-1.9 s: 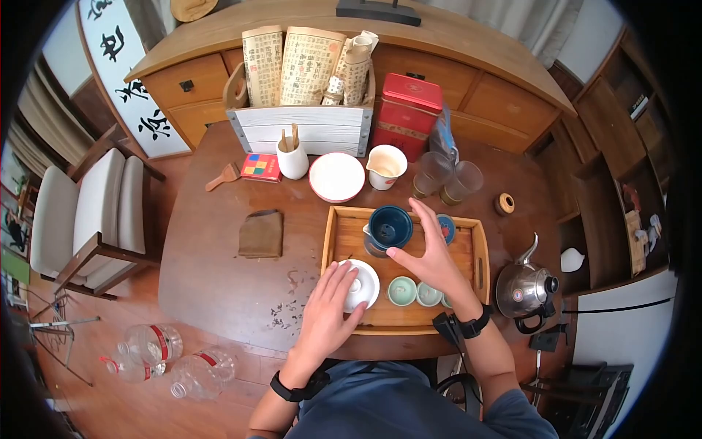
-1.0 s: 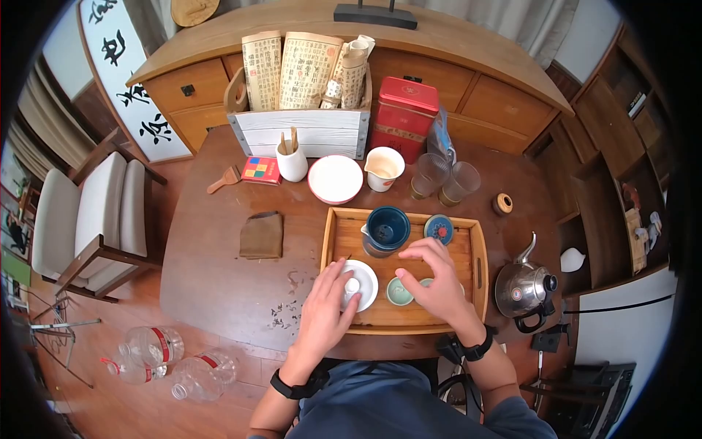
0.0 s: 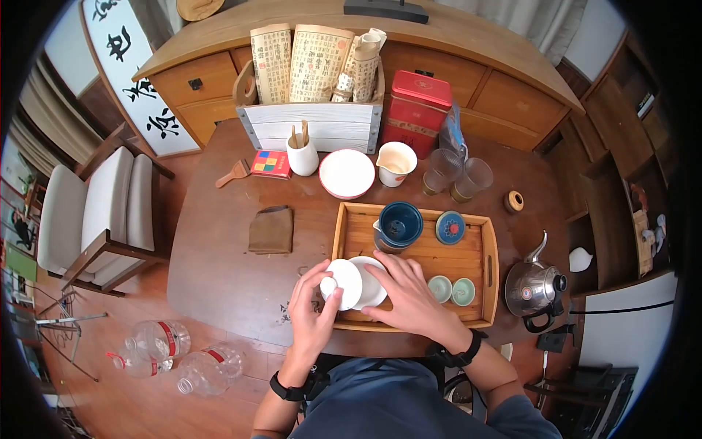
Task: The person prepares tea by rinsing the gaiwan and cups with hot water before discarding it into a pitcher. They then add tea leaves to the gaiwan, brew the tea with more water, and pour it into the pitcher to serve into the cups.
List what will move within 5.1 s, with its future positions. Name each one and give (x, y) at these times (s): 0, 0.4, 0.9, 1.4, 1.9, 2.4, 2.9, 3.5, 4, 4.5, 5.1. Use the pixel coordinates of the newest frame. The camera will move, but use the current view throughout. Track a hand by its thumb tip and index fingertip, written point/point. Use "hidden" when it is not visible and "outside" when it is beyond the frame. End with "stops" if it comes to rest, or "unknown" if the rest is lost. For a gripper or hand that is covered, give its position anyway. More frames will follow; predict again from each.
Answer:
white gaiwan lid with knob: (341, 284) (334, 285) (322, 285) (320, 285) (319, 285) (364, 290) (420, 289) (421, 289) (423, 298) (425, 292) (426, 286)
white gaiwan bowl: (370, 283) (365, 284) (359, 283) (358, 284) (382, 276) (460, 281) (465, 283) (463, 281) (456, 283) (401, 296) (364, 286)
left hand: (340, 289)/(330, 274) (332, 290)/(322, 274) (319, 290)/(310, 276) unknown
right hand: (364, 312)/(368, 265) (359, 314)/(364, 256) (355, 313)/(358, 253) (356, 311)/(356, 254) (379, 306)/(385, 247) (447, 313)/(465, 252) (451, 315)/(470, 270) (450, 312)/(470, 275) (443, 314)/(464, 278) (397, 328)/(410, 294) (363, 314)/(370, 283)

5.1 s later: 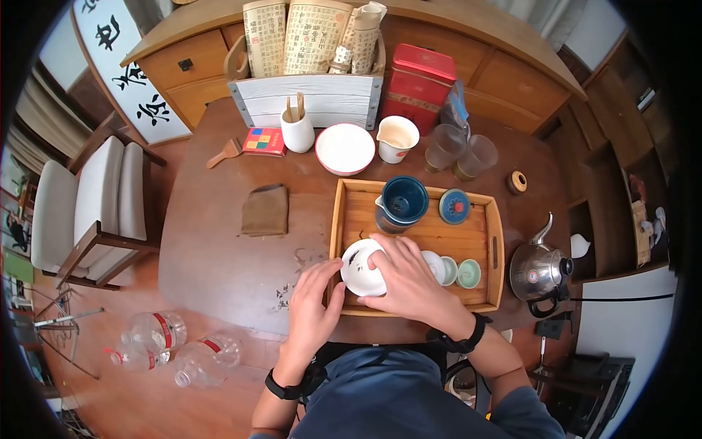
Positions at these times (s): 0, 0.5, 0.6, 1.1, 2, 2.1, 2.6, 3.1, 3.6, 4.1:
white gaiwan lid with knob: (433, 267) (424, 271) (424, 270) (404, 265) (374, 265) (374, 265) (391, 256) (393, 256) (401, 261) (412, 262)
left hand: (340, 285)/(339, 264) (342, 284)/(341, 263) (341, 284)/(340, 262) (336, 283)/(337, 260) (333, 285)/(334, 253) (334, 285)/(334, 255) (274, 279)/(275, 266) (283, 294)/(278, 285) (281, 291)/(278, 290) (343, 271)/(343, 265)
right hand: (366, 298)/(374, 264) (424, 283)/(432, 265) (425, 279)/(432, 264) (409, 274)/(418, 259) (372, 276)/(378, 262) (373, 275)/(378, 262) (388, 267)/(391, 255) (391, 268)/(396, 256) (399, 269)/(406, 257) (410, 269)/(417, 259)

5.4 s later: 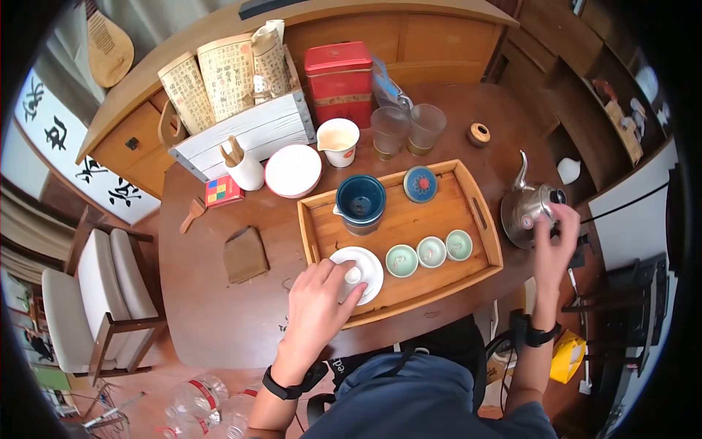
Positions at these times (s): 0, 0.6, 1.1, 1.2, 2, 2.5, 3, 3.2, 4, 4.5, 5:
white gaiwan lid with knob: (354, 274) (318, 276) (300, 288) (301, 289) (298, 293) (297, 294) (301, 295) stops
steel gooseneck kettle: (531, 215) (533, 215) (553, 213) (551, 218) (460, 258) (456, 256) (447, 266) (447, 269) (482, 261) (502, 253) (490, 258)
left hand: (360, 286)/(351, 268) (307, 278)/(306, 271) (281, 287)/(291, 278) (282, 286)/(293, 279) (280, 291)/(291, 284) (281, 292)/(293, 286) (285, 293)/(295, 287) stops
right hand: (539, 219)/(548, 208) (579, 222)/(559, 237) (609, 226)/(589, 245) (613, 223)/(591, 237) (538, 250)/(543, 241) (531, 248)/(542, 237) (522, 264)/(544, 244) (520, 270)/(548, 247) (545, 265)/(572, 244) (573, 260)/(587, 224) (567, 255)/(581, 233)

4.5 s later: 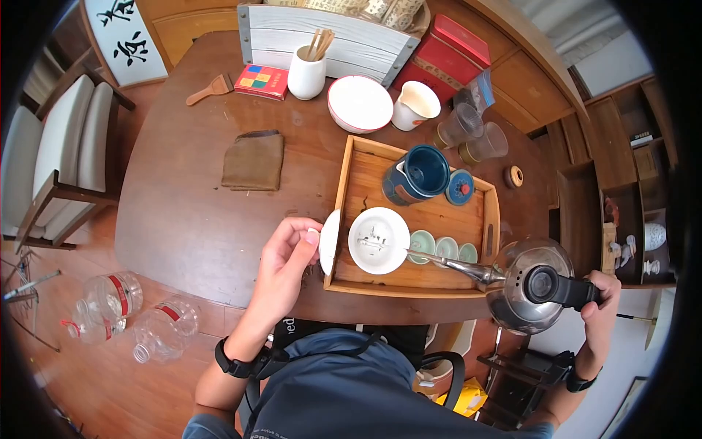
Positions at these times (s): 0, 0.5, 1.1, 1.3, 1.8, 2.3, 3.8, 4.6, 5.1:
white gaiwan lid with knob: (328, 241) (331, 242) (346, 243) (345, 249) (331, 247) (330, 247) (402, 235) (431, 217) (385, 238)
steel gooseneck kettle: (529, 285) (523, 285) (522, 292) (555, 280) (525, 259) (518, 257) (529, 256) stops
left hand: (313, 232)/(321, 229) (317, 232)/(322, 228) (331, 233)/(335, 227) (334, 237)/(335, 235) (320, 235)/(319, 234) (317, 241)/(317, 230) (367, 274)/(362, 206) (364, 279)/(358, 208) (362, 279)/(357, 209)
right hand: (582, 315)/(584, 298) (584, 309)/(579, 301) (588, 320)/(570, 291) (599, 319)/(581, 313) (559, 289)/(539, 293) (548, 287)/(530, 284) (392, 247)/(404, 231) (424, 230)/(440, 215) (380, 253)/(387, 234)

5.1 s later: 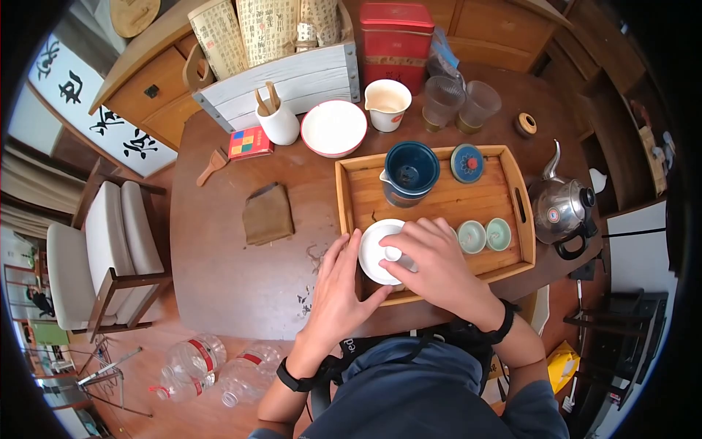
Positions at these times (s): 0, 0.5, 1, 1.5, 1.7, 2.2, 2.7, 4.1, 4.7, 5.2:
white gaiwan lid with knob: (387, 250) (392, 250) (390, 251) (390, 250) (391, 250) (389, 250) (390, 250) (455, 204) (457, 180) (455, 173)
white gaiwan bowl: (385, 252) (385, 252) (389, 253) (389, 252) (390, 252) (389, 253) (389, 252) (453, 206) (456, 182) (456, 176)
left hand: (386, 291)/(356, 230) (381, 288)/(362, 232) (381, 286)/(369, 233) (380, 286)/(370, 234) (380, 285)/(369, 237) (378, 286)/(367, 243) (378, 287)/(367, 244) (435, 247)/(429, 203) (441, 227)/(433, 184) (450, 227)/(438, 187)
right hand: (387, 265)/(388, 245) (391, 283)/(391, 234) (391, 290)/(389, 235) (392, 287)/(388, 235) (392, 288)/(388, 235) (392, 290)/(387, 234) (392, 289)/(387, 234) (439, 253)/(449, 185) (446, 228)/(454, 161) (452, 221)/(452, 158)

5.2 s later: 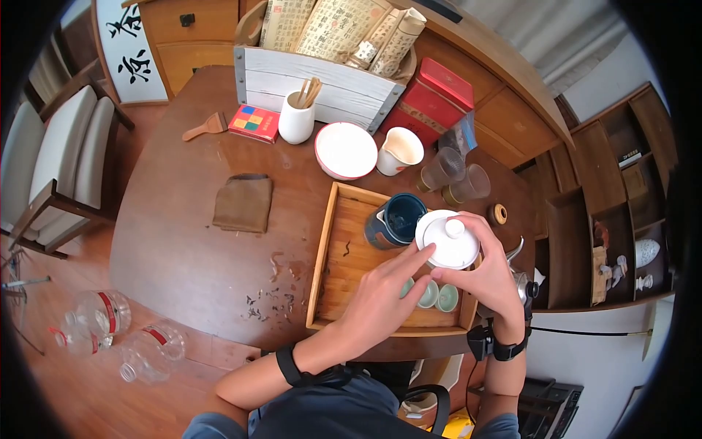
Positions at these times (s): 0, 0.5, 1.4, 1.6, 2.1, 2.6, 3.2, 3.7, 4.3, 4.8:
white gaiwan lid with knob: (450, 238) (449, 237) (445, 228) (445, 228) (445, 225) (447, 222) (453, 217) (454, 239) (360, 289) (356, 283)
white gaiwan bowl: (446, 240) (446, 239) (442, 232) (442, 231) (442, 229) (444, 226) (448, 221) (451, 241) (358, 291) (353, 285)
left hand: (429, 280)/(431, 244) (430, 280)/(431, 243) (432, 283)/(429, 237) (433, 284)/(429, 237) (434, 286)/(429, 236) (439, 283)/(431, 233) (442, 283)/(434, 230) (433, 295)/(437, 247) (336, 316)/(334, 280) (331, 315)/(325, 268)

